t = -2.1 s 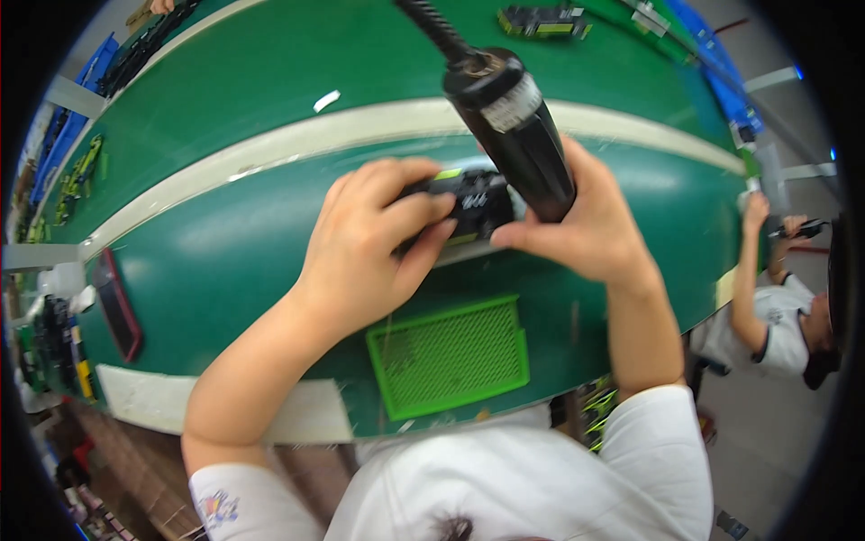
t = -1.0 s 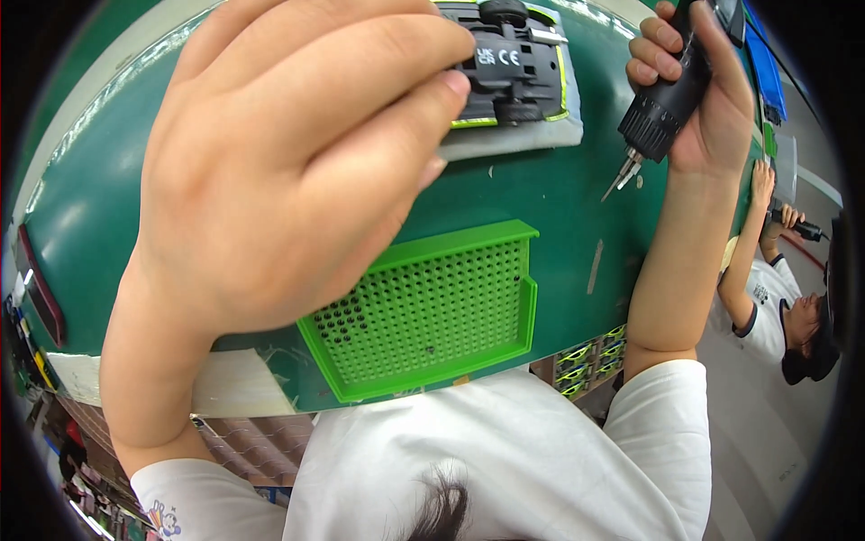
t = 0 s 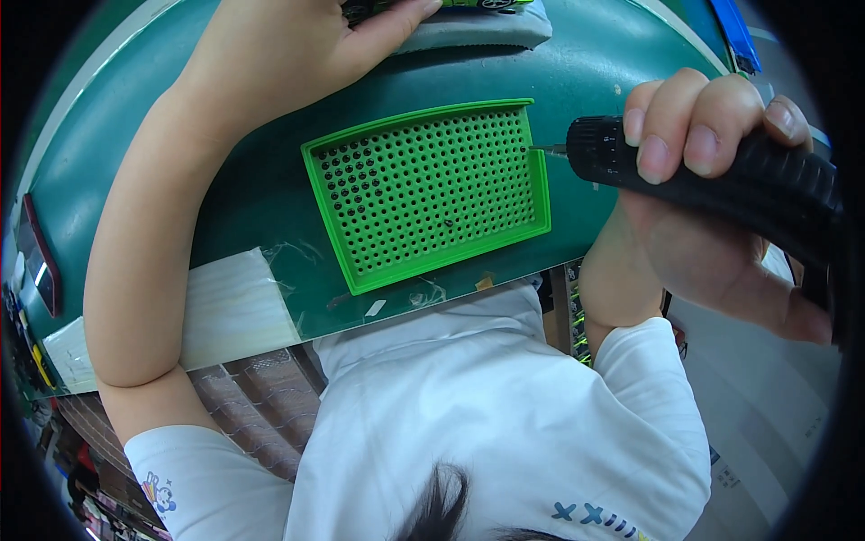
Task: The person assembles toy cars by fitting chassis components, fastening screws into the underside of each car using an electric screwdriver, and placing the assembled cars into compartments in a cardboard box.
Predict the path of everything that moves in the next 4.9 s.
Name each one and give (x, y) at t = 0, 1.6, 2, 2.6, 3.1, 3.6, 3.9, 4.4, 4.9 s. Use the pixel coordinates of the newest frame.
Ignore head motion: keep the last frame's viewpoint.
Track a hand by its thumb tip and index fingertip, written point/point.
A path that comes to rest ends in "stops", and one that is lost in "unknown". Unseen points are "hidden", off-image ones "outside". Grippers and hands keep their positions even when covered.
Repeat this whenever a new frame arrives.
black electric screwdriver: (710, 173) (791, 177) hidden hidden hidden hidden (533, 356) (491, 286) (582, 266)
black and lime toy car: (439, 4) outside outside outside outside outside outside outside outside
left hand: (448, 11)/outside (404, 3)/outside (395, 26)/outside (394, 27)/outside (407, 17)/outside (418, 21)/outside (382, 36)/outside (366, 37)/outside (363, 46)/outside

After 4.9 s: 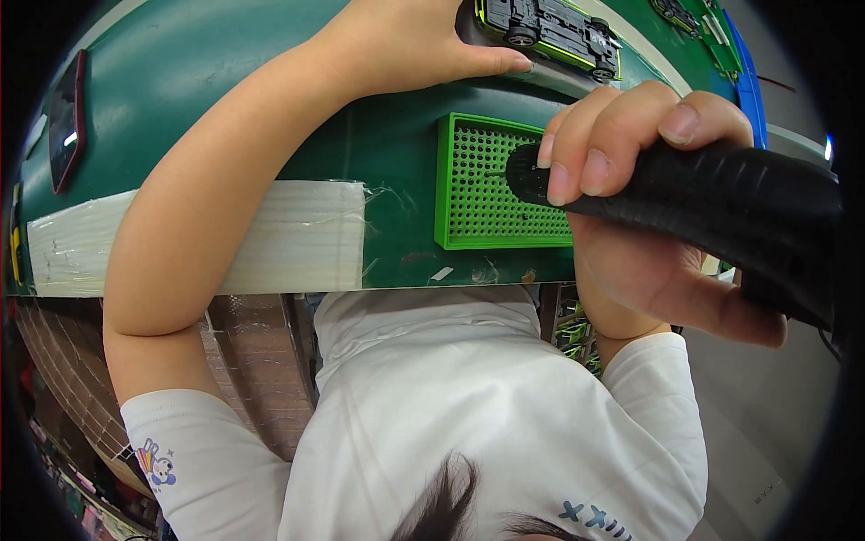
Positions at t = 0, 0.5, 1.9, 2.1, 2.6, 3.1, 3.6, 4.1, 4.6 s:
black electric screwdriver: (689, 196) (765, 104) hidden hidden hidden hidden hidden hidden hidden
black and lime toy car: (547, 32) (546, 30) (522, 32) (529, 14) (124, 116) outside (201, 20) hidden hidden
left hand: (518, 61)/outside (497, 56)/outside (494, 64)/outside (479, 33)/outside (150, 104)/(119, 52) outside (201, 45)/outside unknown

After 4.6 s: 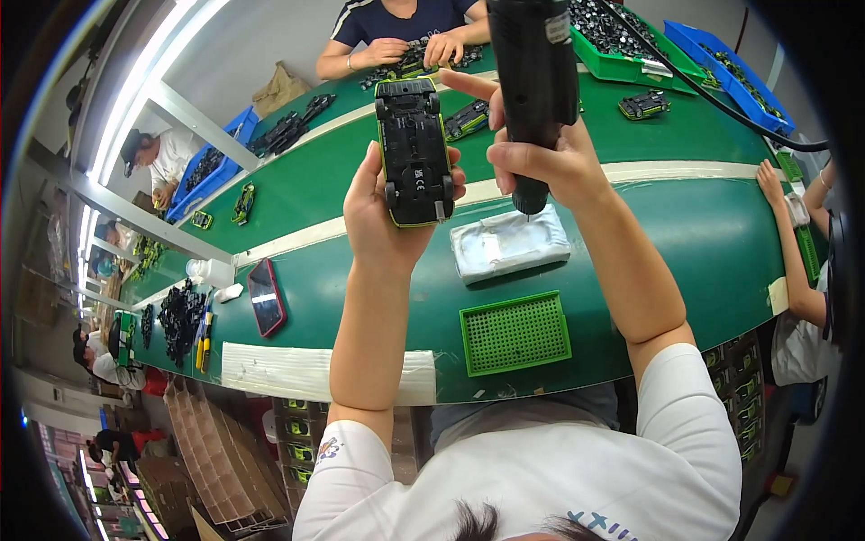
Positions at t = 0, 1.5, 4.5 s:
black electric screwdriver: (534, 88) (510, 120) (613, 120)
black and lime toy car: (414, 151) (376, 157) hidden
left hand: (369, 147)/(427, 128) (337, 162)/(380, 131) (290, 423)/(289, 427)
right hand: (496, 155)/(486, 117) (477, 191)/(471, 164) (607, 61)/(591, 66)

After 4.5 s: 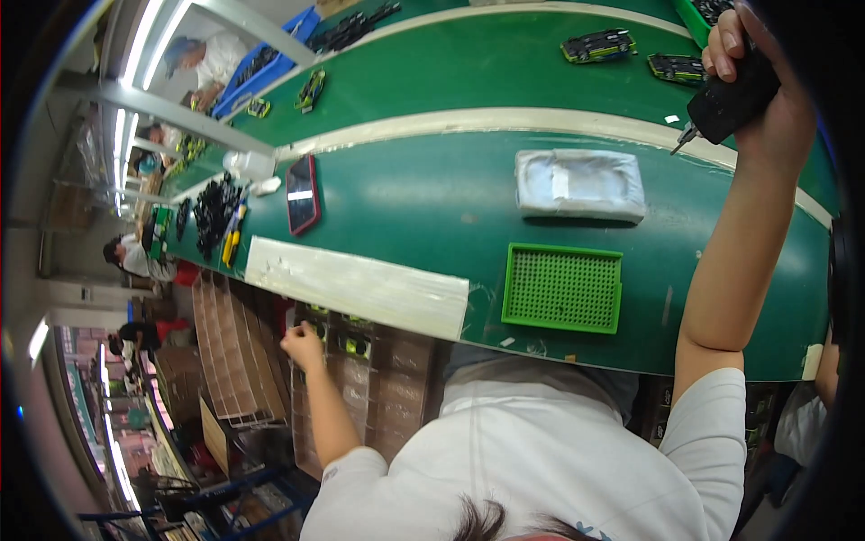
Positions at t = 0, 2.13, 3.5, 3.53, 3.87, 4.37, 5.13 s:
black electric screwdriver: (741, 88) (720, 158) (582, 216) (580, 215) (618, 192) (693, 110) (670, 120)
black and lime toy car: (599, 47) (561, 163) (566, 173) (565, 172) (576, 169) stops
left hand: (303, 325)/(302, 329) (587, 186)/(587, 163) (580, 187)/(579, 167) (579, 186)/(578, 166) (584, 191)/(584, 168) (565, 200)/(570, 173) (565, 202)/(570, 176)

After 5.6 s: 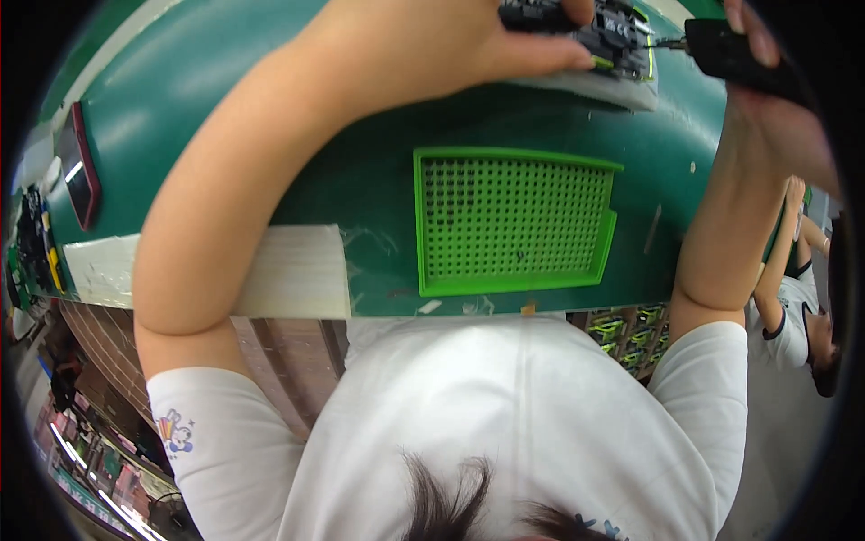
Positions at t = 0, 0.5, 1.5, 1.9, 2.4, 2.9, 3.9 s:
black electric screwdriver: hidden (794, 203) (672, 288) (732, 249) hidden hidden hidden
black and lime toy car: (574, 30) (573, 37) (562, 28) (531, 16) (543, 28) (525, 24) (521, 21)
left hand: (591, 64)/(584, 19) (573, 58)/(563, 17) (589, 52)/outside outside (474, 70)/outside (468, 69)/outside (430, 55)/outside

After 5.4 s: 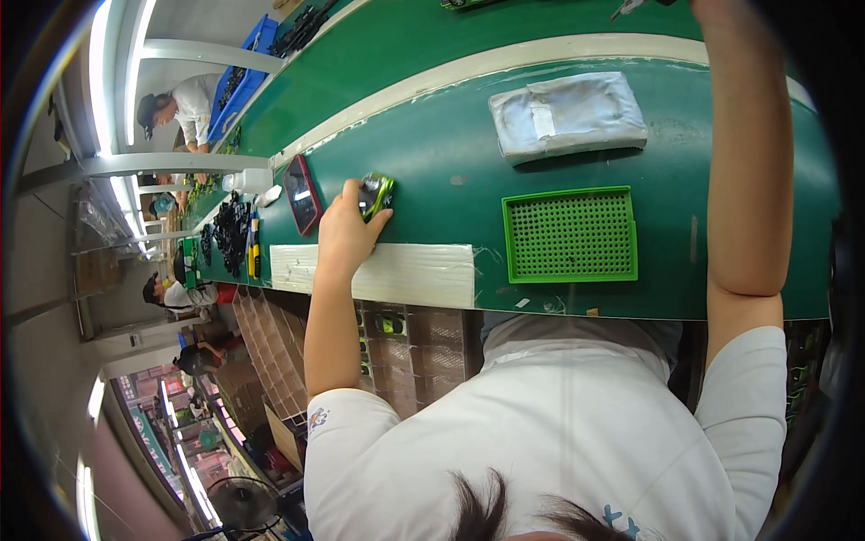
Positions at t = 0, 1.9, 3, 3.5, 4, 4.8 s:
black electric screwdriver: (635, 5) hidden hidden hidden hidden (625, 247)
black and lime toy car: (411, 2) (411, 2) outside (503, 18) (572, 111) (572, 104)
left hand: (385, 207)/(355, 187) (398, 324)/(386, 337) (513, 2)/outside (504, 59)/(479, 18) (562, 145)/(552, 100) (568, 127)/(561, 97)

